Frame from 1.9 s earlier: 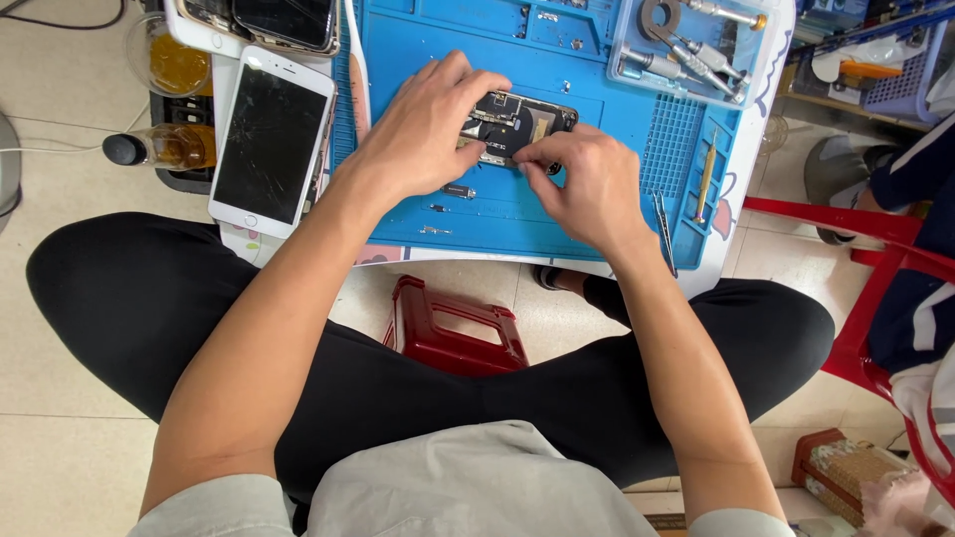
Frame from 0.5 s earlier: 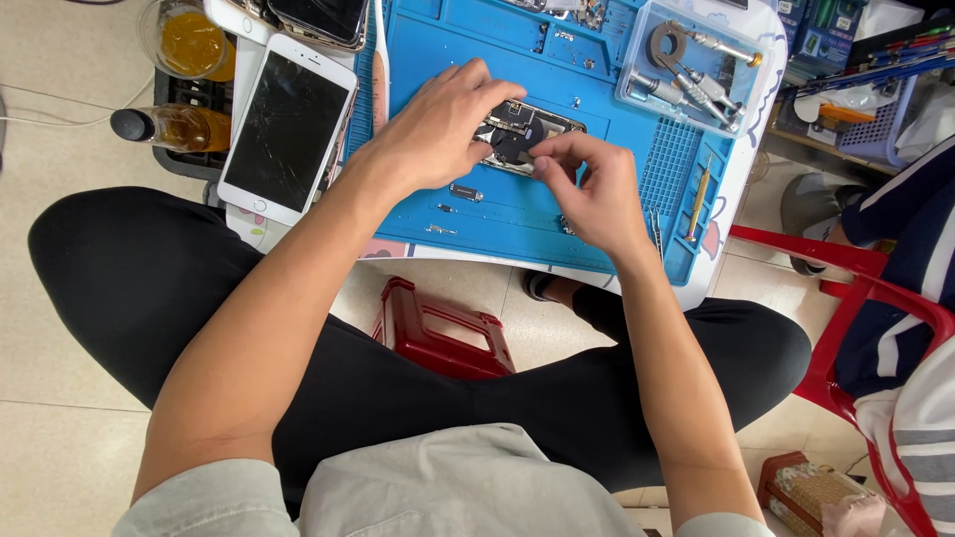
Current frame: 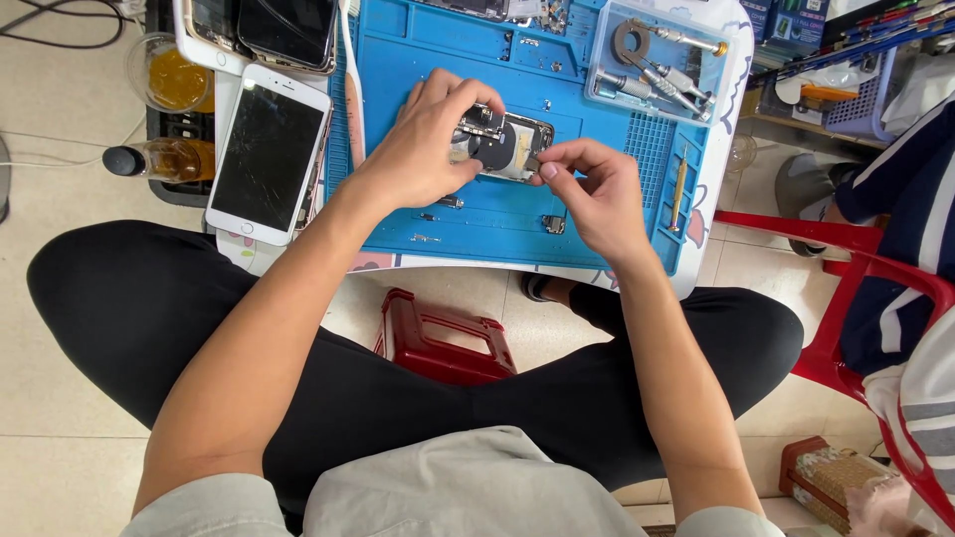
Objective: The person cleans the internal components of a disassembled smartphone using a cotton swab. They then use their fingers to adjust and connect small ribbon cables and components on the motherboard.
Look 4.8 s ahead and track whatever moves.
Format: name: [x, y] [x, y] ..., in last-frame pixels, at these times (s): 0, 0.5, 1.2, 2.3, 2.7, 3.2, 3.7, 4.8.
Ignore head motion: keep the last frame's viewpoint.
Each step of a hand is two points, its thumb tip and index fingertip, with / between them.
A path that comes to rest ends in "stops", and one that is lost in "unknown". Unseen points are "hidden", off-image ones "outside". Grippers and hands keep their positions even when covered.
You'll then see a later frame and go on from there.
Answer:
small dark scraper blade: [534, 166] [502, 151] [577, 112] [561, 114] [561, 111] [557, 108] [557, 104] [491, 165]
left hand: [471, 167]/[497, 114] [496, 155]/[495, 147] [494, 155]/[494, 148] [517, 383]/[516, 375] [508, 372]/[508, 362] [439, 174]/[459, 107] [433, 167]/[469, 93] [429, 167]/[468, 108]
right hand: [542, 165]/[537, 159] [519, 154]/[507, 150] [594, 121]/[573, 124] [552, 123]/[559, 127] [551, 121]/[558, 123] [551, 116]/[558, 122] [552, 114]/[554, 117] [506, 174]/[497, 169]

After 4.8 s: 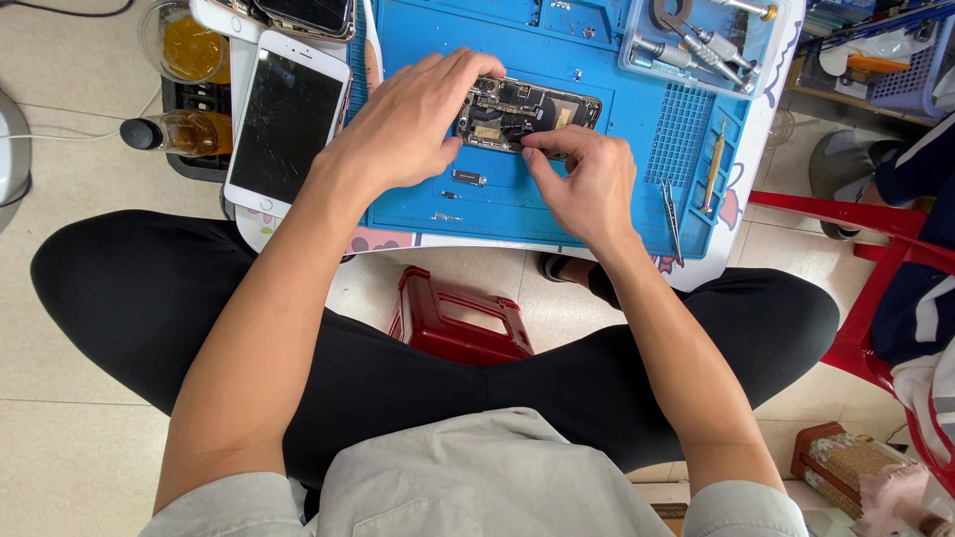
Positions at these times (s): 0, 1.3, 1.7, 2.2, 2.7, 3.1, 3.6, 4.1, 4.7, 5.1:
right hand: [532, 149]/[523, 144] [524, 147]/[515, 145] [525, 149]/[517, 146] [516, 150]/[507, 147] [510, 149]/[501, 147] [508, 147]/[498, 146] [502, 147]/[494, 145] [498, 145]/[491, 145] [496, 149]/[485, 145] [492, 145]/[483, 144]

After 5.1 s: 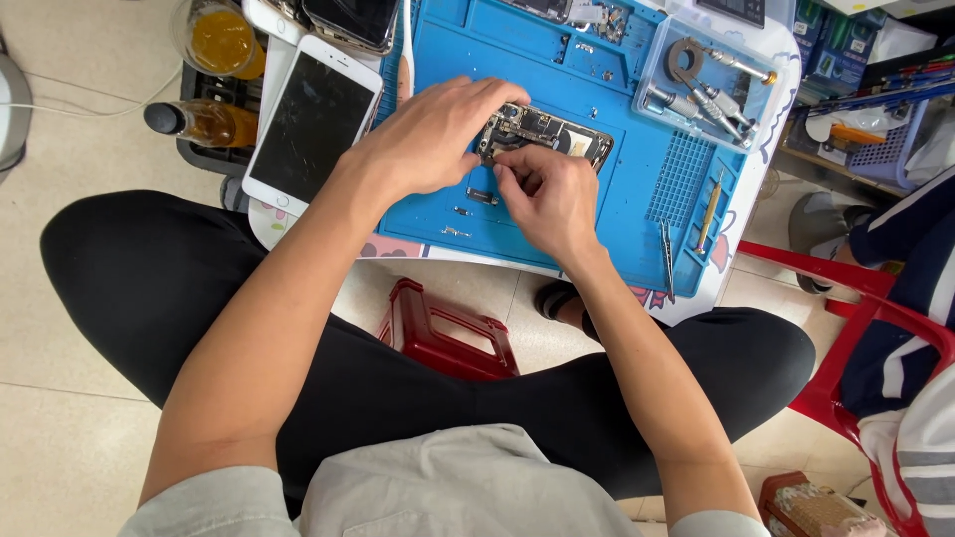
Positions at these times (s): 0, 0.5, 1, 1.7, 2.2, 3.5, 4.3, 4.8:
opened smartphone chassis: [543, 142] [543, 146] [543, 147] [541, 147] [542, 146] [541, 145] [543, 150] [542, 164]
small dark scraper blade: hidden hidden hidden hidden hidden hidden [617, 119] [586, 166]
left hand: [467, 162]/[519, 108] [460, 163]/[519, 108] [464, 162]/[521, 109] [461, 162]/[518, 107] [463, 163]/[517, 106] [464, 163]/[517, 106] [468, 166]/[523, 106] [464, 143]/[508, 132]
right hand: [507, 169]/[498, 168] [500, 167]/[492, 163] [495, 167]/[491, 165] [494, 163]/[492, 163] [495, 160]/[493, 162] [496, 157]/[493, 161] [617, 128]/[612, 129] [583, 171]/[576, 178]

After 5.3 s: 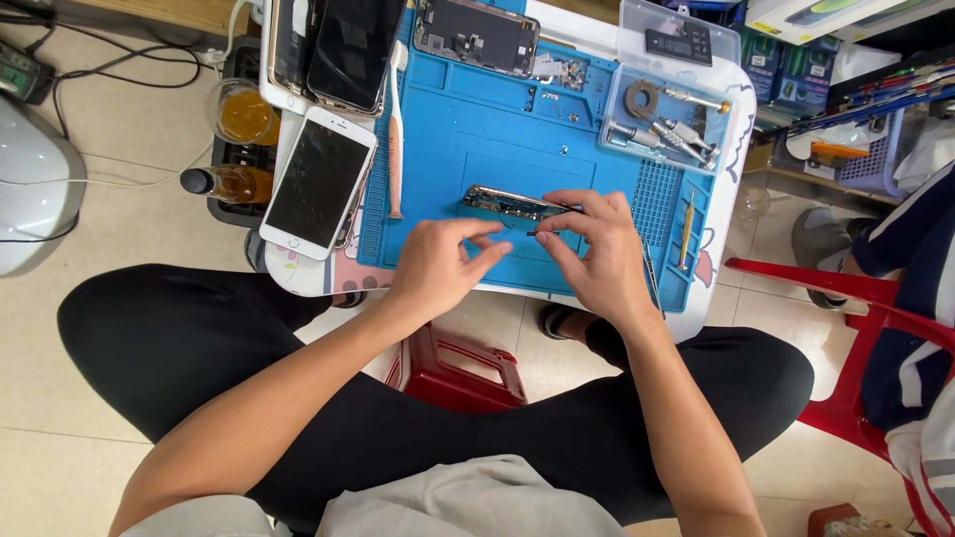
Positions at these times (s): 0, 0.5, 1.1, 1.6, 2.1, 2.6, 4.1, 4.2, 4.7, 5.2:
opened smartphone chassis: [521, 206] [522, 207] [521, 205] [527, 181] [510, 166] [498, 195] [500, 180] stops
small dark scraper blade: [533, 233] [530, 233] [534, 220] [534, 222] [535, 223] [584, 203] hidden hidden hidden hidden
left hand: [502, 247]/[502, 234] [518, 244]/[523, 235] [515, 273]/[514, 281] [529, 287]/[515, 292] [507, 183]/[512, 154] [484, 194]/[489, 199] [488, 205]/[517, 150] stops
right hand: [542, 230]/[541, 234] [541, 228]/[539, 233] [546, 218]/[543, 224] [563, 188]/[558, 189] [546, 222]/[540, 221] [593, 207]/[586, 201] [558, 210]/[553, 216] stops

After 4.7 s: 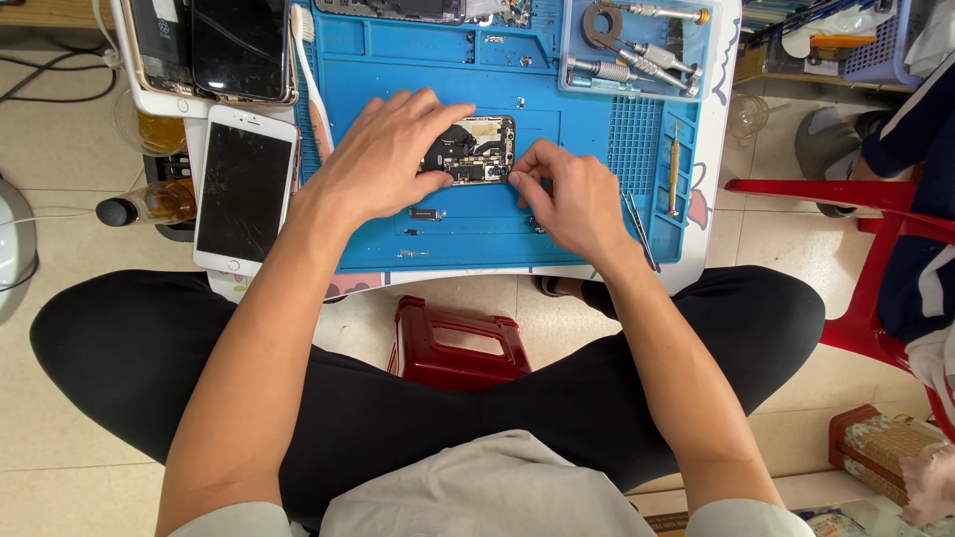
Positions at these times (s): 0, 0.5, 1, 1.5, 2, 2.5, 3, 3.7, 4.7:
right hand: [516, 172]/[518, 178] [516, 173]/[520, 177] [509, 173]/[517, 178] [506, 173]/[514, 176] [503, 175]/[510, 179] [497, 174]/[506, 178] [495, 176]/[504, 178] [483, 179]/[491, 176] [482, 179]/[489, 178]

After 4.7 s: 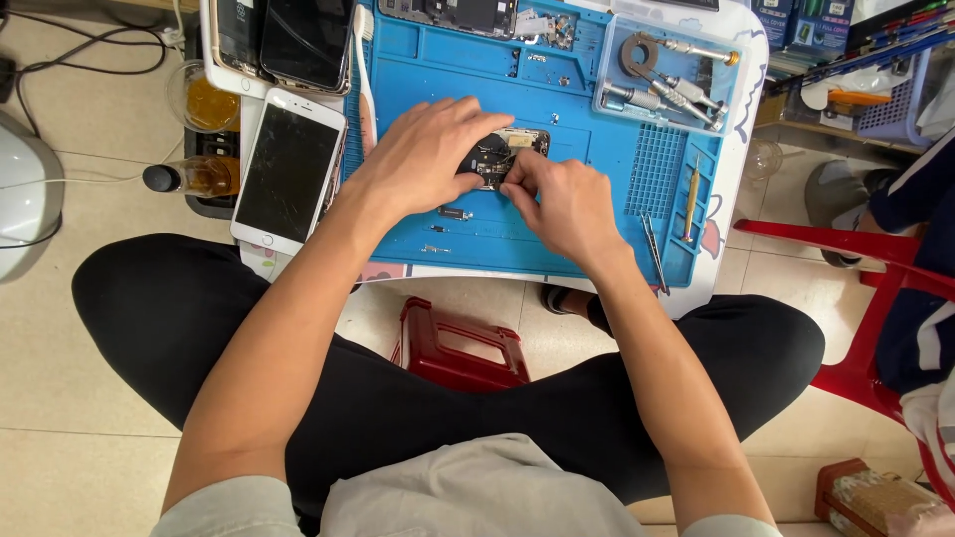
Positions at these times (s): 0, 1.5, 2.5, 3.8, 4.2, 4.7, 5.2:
left hand: [475, 182]/[504, 114] [426, 184]/[452, 115] [425, 181]/[451, 116] [393, 162]/[442, 114] [399, 173]/[442, 125] stops
right hand: [512, 183]/[518, 184] [488, 183]/[496, 188] [474, 183]/[480, 186] [451, 181]/[454, 185] [451, 182]/[456, 184] [443, 181]/[451, 183] [440, 177]/[450, 180]

